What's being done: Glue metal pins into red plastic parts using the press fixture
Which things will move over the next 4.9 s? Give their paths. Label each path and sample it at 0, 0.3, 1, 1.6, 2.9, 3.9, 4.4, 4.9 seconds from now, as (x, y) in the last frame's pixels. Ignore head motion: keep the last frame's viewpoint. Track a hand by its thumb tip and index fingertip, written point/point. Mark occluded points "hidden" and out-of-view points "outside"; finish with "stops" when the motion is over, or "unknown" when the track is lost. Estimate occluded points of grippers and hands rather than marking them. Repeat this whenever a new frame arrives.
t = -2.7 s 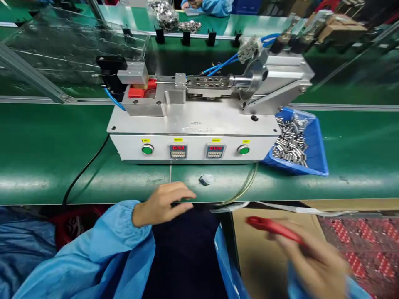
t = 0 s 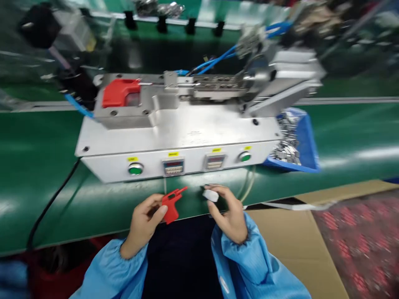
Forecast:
red plastic part: (118, 91) (118, 91) (118, 91) (118, 91) (122, 83) (194, 128) stops
red plastic part: (171, 205) (172, 203) (173, 202) (176, 200) (175, 192) (154, 193) (131, 75) (135, 83)
white glue bottle: (210, 194) (218, 196) stops
left hand: (167, 202)/(167, 202) (170, 203)/(168, 200) (170, 201)/(170, 197) (171, 200)/(174, 197) (168, 192)/(172, 193) (159, 197)/(161, 185) (126, 73)/(128, 65) (130, 82)/(132, 85)
right hand: (210, 198)/(209, 191) (217, 201)/(218, 189) (269, 135)/(272, 135) (381, 121)/(352, 113) (133, 75)/(128, 80) (202, 124)/(200, 123) (208, 120)/(202, 118) (209, 121)/(203, 119)

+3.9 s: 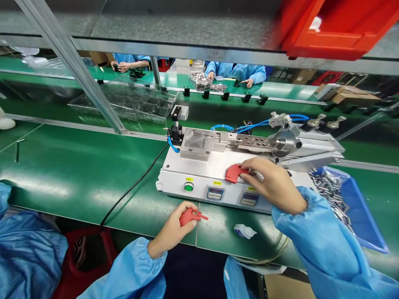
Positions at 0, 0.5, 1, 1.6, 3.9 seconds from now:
red plastic part: (189, 217) (204, 137) (203, 140) (195, 145) (195, 145)
left hand: (194, 222)/(195, 212) (204, 137)/(204, 133) (202, 140)/(200, 140) (191, 194)/(192, 191) unknown
right hand: (242, 172)/(239, 170) (247, 171)/(242, 168) (248, 171)/(242, 168) (288, 211)/(282, 204) (274, 222)/(268, 225)

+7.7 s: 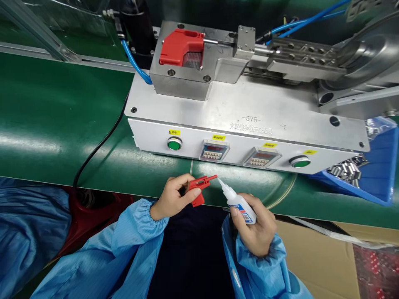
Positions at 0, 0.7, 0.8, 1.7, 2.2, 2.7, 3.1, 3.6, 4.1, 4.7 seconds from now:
red plastic part: (178, 45) (178, 45) (178, 45) (178, 45) (178, 45) (178, 45) (178, 45) (178, 45) (178, 45) (180, 32)
red plastic part: (198, 189) (198, 188) (198, 188) (199, 189) (198, 192) (192, 195) (195, 194) (201, 192) (202, 186) (203, 188)
white glue bottle: (240, 206) (236, 204) (242, 206) (252, 199) (250, 196) (253, 199) stops
left hand: (201, 188)/(194, 192) (201, 187)/(194, 192) (201, 188)/(195, 193) (202, 189)/(197, 192) (201, 191)/(194, 195) (195, 194)/(191, 191) (199, 193)/(195, 192) (203, 190)/(197, 194) (205, 184)/(197, 188) (204, 187)/(195, 191)
right hand: (231, 202)/(232, 195) (228, 201)/(229, 193) (231, 201)/(234, 192) (242, 193)/(239, 192) (244, 197)/(246, 190) (314, 197)/(306, 188) (359, 146)/(361, 150) unknown

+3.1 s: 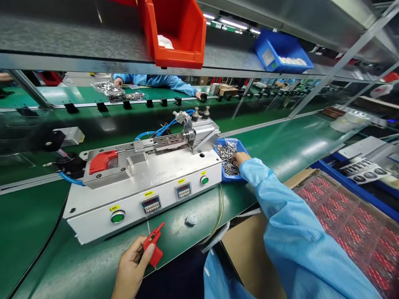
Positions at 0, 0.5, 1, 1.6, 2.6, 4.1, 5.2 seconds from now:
red plastic part: (102, 160) (102, 160) (102, 160) (96, 151) (161, 165) (163, 169) (160, 169)
red plastic part: (153, 246) (159, 240) (156, 233) (156, 233) (109, 224) (97, 158) (97, 158)
metal pin: (117, 148) (117, 148) (117, 148) (117, 148) (117, 148) (117, 148) (166, 168)
left hand: (153, 240)/(154, 245) (157, 235)/(157, 246) (155, 228)/(153, 239) (154, 232)/(151, 242) (111, 222)/(115, 209) (114, 214)/(120, 208) (149, 173)/(156, 170)
right hand: (224, 154)/(227, 155) (226, 142)/(227, 144) (126, 137)/(123, 141) (113, 143)/(110, 147) (167, 162)/(164, 157) (203, 176)/(201, 173) (199, 180)/(200, 184)

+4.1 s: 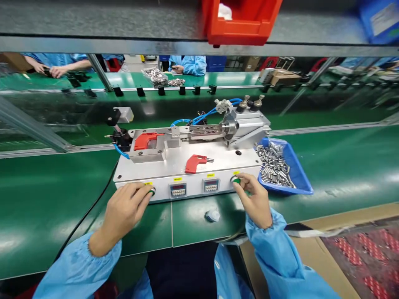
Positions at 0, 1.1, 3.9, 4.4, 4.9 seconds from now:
metal pin: (210, 160) (199, 162) hidden hidden hidden
left hand: (148, 193)/(153, 189) (183, 164)/(189, 163) unknown
right hand: (237, 180)/(235, 176) (230, 182)/(231, 187) unknown

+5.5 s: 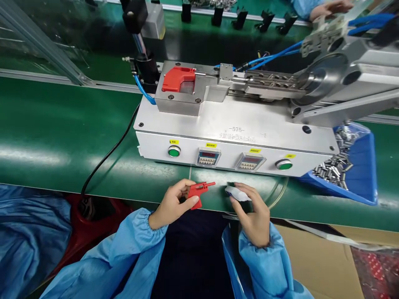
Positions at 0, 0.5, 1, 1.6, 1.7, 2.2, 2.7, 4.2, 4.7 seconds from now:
red plastic part: (198, 194) (193, 190) (193, 190) (195, 190) (194, 190) (190, 192) (190, 191) (202, 185) (196, 181)
white glue bottle: (238, 194) (230, 204) (227, 204) (227, 205) (227, 205) (238, 199) (243, 195) stops
left hand: (199, 195)/(197, 189) (196, 193)/(194, 187) (197, 192)/(195, 187) (198, 192)/(194, 187) (198, 192)/(194, 187) (193, 192)/(188, 185) (192, 193)/(188, 184) (199, 188)/(201, 184) (196, 184)/(198, 175)
right hand: (233, 195)/(234, 189) (223, 203)/(224, 199) (222, 203)/(222, 198) (222, 203)/(222, 198) (222, 203)/(222, 198) (235, 199)/(235, 193) (336, 185)/(327, 186) (219, 67)/(206, 73) (194, 65)/(189, 74)

